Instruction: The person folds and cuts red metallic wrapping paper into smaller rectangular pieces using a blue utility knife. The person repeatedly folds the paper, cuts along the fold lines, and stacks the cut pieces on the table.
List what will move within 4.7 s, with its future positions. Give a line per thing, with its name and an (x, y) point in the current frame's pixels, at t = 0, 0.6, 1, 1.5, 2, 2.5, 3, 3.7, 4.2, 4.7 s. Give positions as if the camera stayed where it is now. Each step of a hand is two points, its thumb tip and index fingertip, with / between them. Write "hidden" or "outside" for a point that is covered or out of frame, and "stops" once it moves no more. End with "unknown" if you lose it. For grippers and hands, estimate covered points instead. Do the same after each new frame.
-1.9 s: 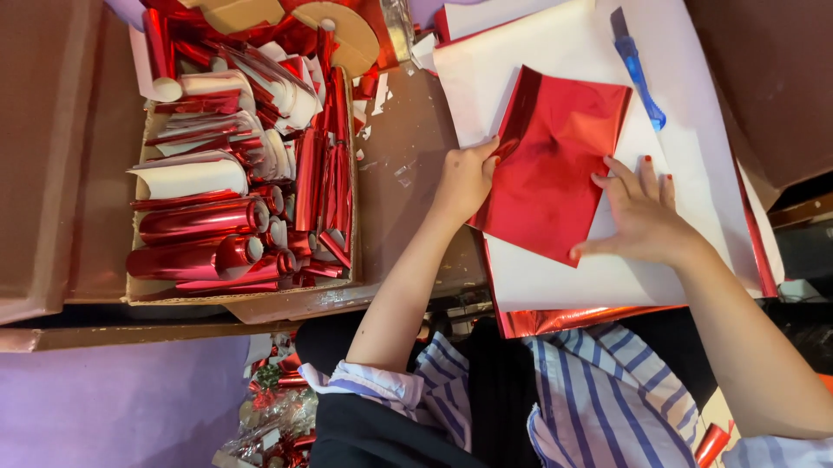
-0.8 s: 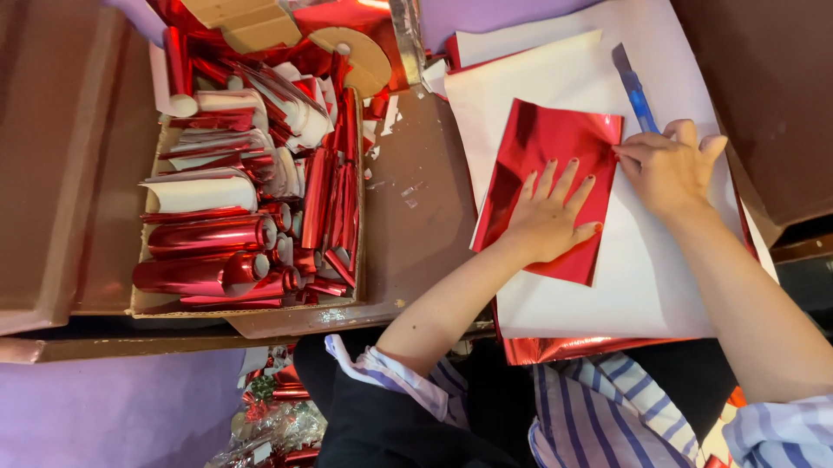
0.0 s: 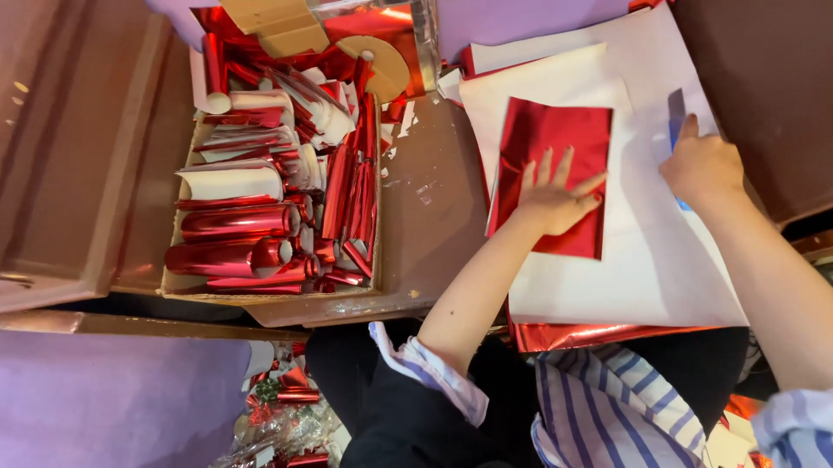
blue utility knife: (678, 146) (630, 285) (630, 278) (631, 275) (631, 264) (636, 248) (634, 240) (626, 266) (624, 248) (625, 219)
folded red metallic paper: (553, 175) (547, 159) (548, 158) (547, 159) (546, 164) (545, 164) (550, 164) (558, 179) stops
left hand: (598, 196)/(605, 172) (584, 184)/(585, 153) (598, 191)/(586, 152) (612, 199)/(587, 152) (604, 196)/(584, 155) (603, 197)/(584, 155) (606, 202)/(593, 160) (607, 211)/(602, 179) (606, 207)/(601, 171) (608, 207)/(601, 171)
right hand: (679, 162)/(697, 118) (657, 330)/(640, 292) (653, 327)/(638, 289) (650, 319)/(644, 288) (645, 304)/(639, 270) (659, 287)/(650, 259) (666, 282)/(653, 253) (636, 302)/(634, 274) (634, 281)/(630, 255) (634, 248)/(631, 225)

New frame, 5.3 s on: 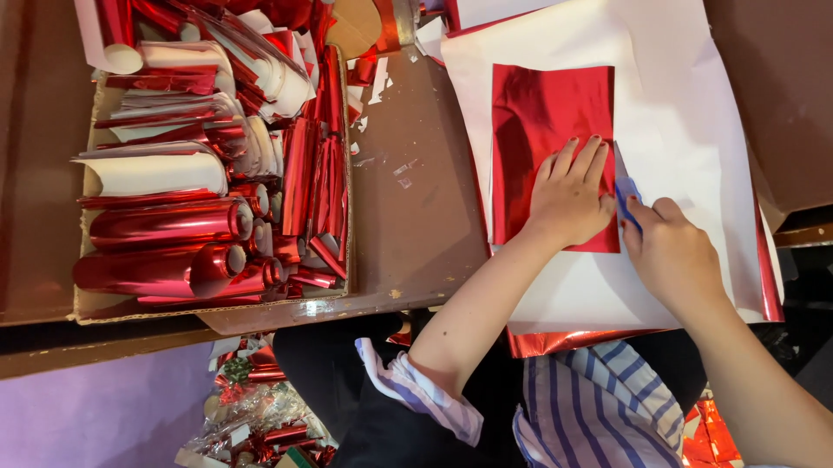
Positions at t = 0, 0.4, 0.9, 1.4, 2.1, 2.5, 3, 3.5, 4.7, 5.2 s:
blue utility knife: (627, 195) (632, 212) (643, 202) (637, 173) (633, 120) (669, 108) (714, 146) stops
folded red metallic paper: (553, 157) (560, 148) (553, 157) (551, 158) (551, 157) (554, 159) (561, 161) (594, 119) (640, 172) (656, 188)
left hand: (611, 191)/(604, 143) (593, 168)/(607, 139) (604, 138)/(612, 111) (601, 137)/(613, 101) (604, 135)/(609, 98) (604, 127)/(597, 99) (531, 157)/(496, 116) (550, 104)/(544, 109) (571, 192)/(565, 195) (572, 200)/(571, 169)
right hand: (632, 226)/(633, 199) (633, 237)/(630, 211) (633, 219)/(631, 195) (633, 204)/(631, 181) (637, 148)/(638, 147) (634, 142)/(672, 86) (578, 216)/(614, 161) (625, 173)/(679, 123) (655, 230)/(639, 224) (638, 254)/(650, 244)

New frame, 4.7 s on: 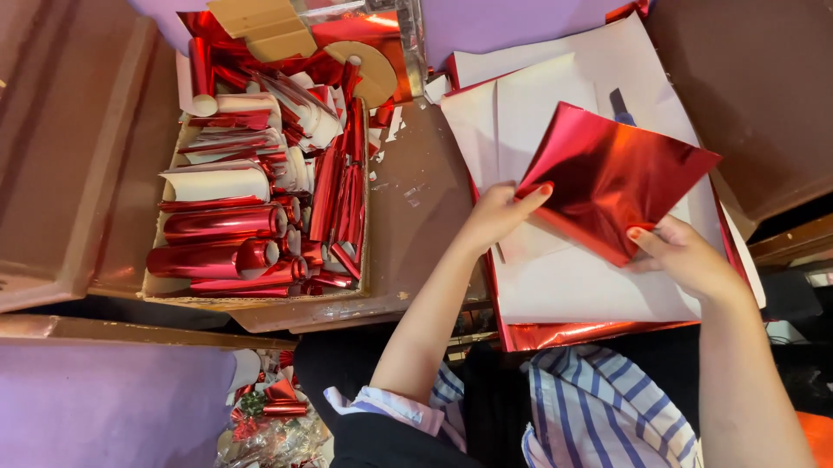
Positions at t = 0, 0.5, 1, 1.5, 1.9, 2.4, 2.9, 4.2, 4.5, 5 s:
folded red metallic paper: (612, 179) (624, 189) (593, 198) (579, 227) (582, 245) (583, 240) (584, 212) (561, 207) stops
left hand: (551, 192)/(550, 201) (549, 195)/(552, 176) (545, 197)/(546, 173) (535, 192)/(547, 174) (573, 208)/(599, 197) (571, 211)/(591, 195) (542, 187)/(559, 166) (514, 191)/(530, 174) (519, 189)/(529, 175) (514, 195)/(527, 166)
right hand: (634, 232)/(621, 229) (621, 253)/(631, 244) (609, 205)/(626, 191) (620, 198)/(621, 200) (607, 211)/(616, 222) (609, 221)/(612, 214) (632, 225)/(636, 206) (597, 225)/(598, 224) (590, 241)/(600, 214) (576, 278)/(603, 202)

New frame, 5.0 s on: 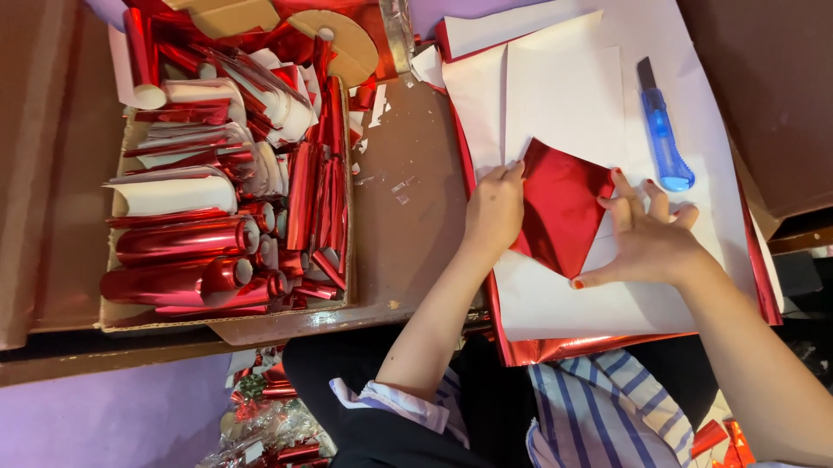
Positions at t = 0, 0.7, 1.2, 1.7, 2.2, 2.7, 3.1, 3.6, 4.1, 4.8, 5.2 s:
blue utility knife: (661, 127) (650, 163) (615, 264) (610, 282) (596, 265) (587, 256) (598, 265) (600, 267) (607, 250) (606, 241) (605, 231)
folded red metallic paper: (561, 207) (532, 178) (523, 173) (523, 173) (523, 174) (523, 173) (527, 171) stops
left hand: (506, 193)/(520, 159) (565, 191)/(559, 156) (558, 185)/(545, 147) (563, 183)/(546, 145) (563, 184)/(546, 144) (564, 183)/(546, 143) (578, 213)/(574, 163) (580, 204)/(583, 173) (578, 196)/(564, 152) (572, 186)/(548, 149) (570, 188)/(549, 148)
right hand: (574, 289)/(605, 199) (655, 207)/(682, 159) (631, 311)/(623, 270) (632, 327)/(619, 292) (615, 307)/(607, 270) (597, 303)/(595, 263) (612, 312)/(610, 268) (610, 308)/(608, 270) (627, 290)/(619, 254) (633, 280)/(617, 247) (633, 267)/(617, 235)

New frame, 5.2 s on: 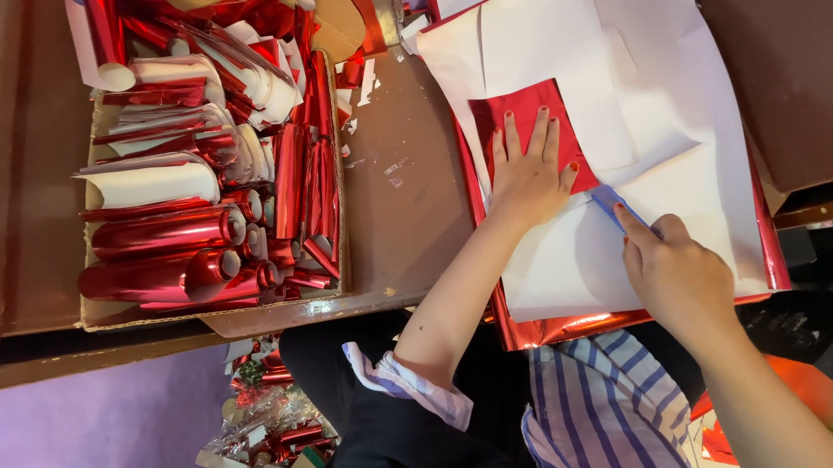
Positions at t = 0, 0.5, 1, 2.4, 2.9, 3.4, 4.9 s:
blue utility knife: (612, 208) (609, 202) (619, 190) (600, 98) (631, 86) (637, 91) (637, 91)
folded red metallic paper: (531, 140) (531, 142) (532, 143) (533, 143) (535, 134) (543, 129) (585, 162)
left hand: (575, 163)/(552, 121) (576, 166)/(552, 121) (576, 169)/(555, 123) (574, 168)/(555, 121) (543, 153)/(508, 105) (545, 166)/(518, 102) (561, 166)/(559, 150)
right hand: (639, 245)/(623, 211) (637, 237)/(619, 204) (647, 225)/(632, 193) (615, 131)/(607, 98) (578, 146)/(604, 110) (546, 148)/(587, 97) (605, 143)/(608, 150)

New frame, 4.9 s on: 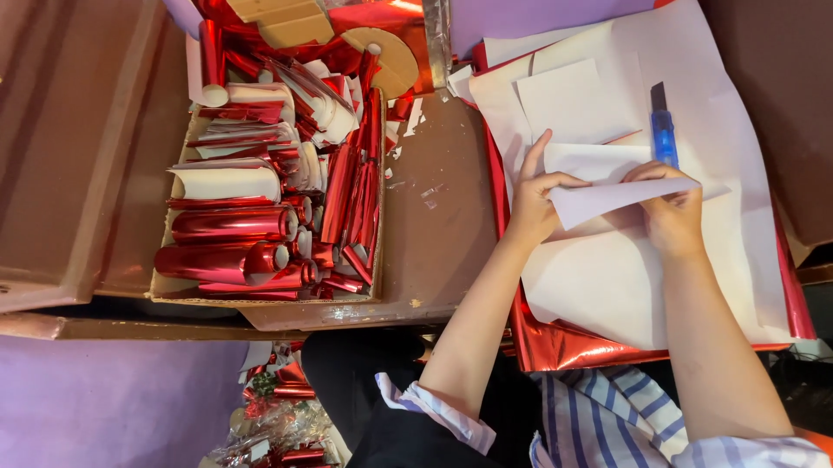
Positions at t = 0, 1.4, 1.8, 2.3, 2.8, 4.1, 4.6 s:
blue utility knife: (662, 133) (662, 133) (662, 133) (662, 133) (662, 133) (662, 133) (673, 201)
folded red metallic paper: (612, 198) (600, 202) (601, 204) (600, 183) (588, 179) (579, 183) (579, 171)
left hand: (589, 200)/(587, 184) (586, 193)/(594, 175) (587, 193)/(594, 177) (573, 177)/(576, 160) (559, 177)/(561, 165) (583, 197)/(576, 165) (592, 196)/(603, 168)
right hand: (631, 182)/(634, 189) (625, 183)/(626, 173) (626, 186)/(624, 163) (612, 192)/(625, 160) (611, 190)/(645, 157) (630, 223)/(647, 161) (682, 247)/(698, 196)

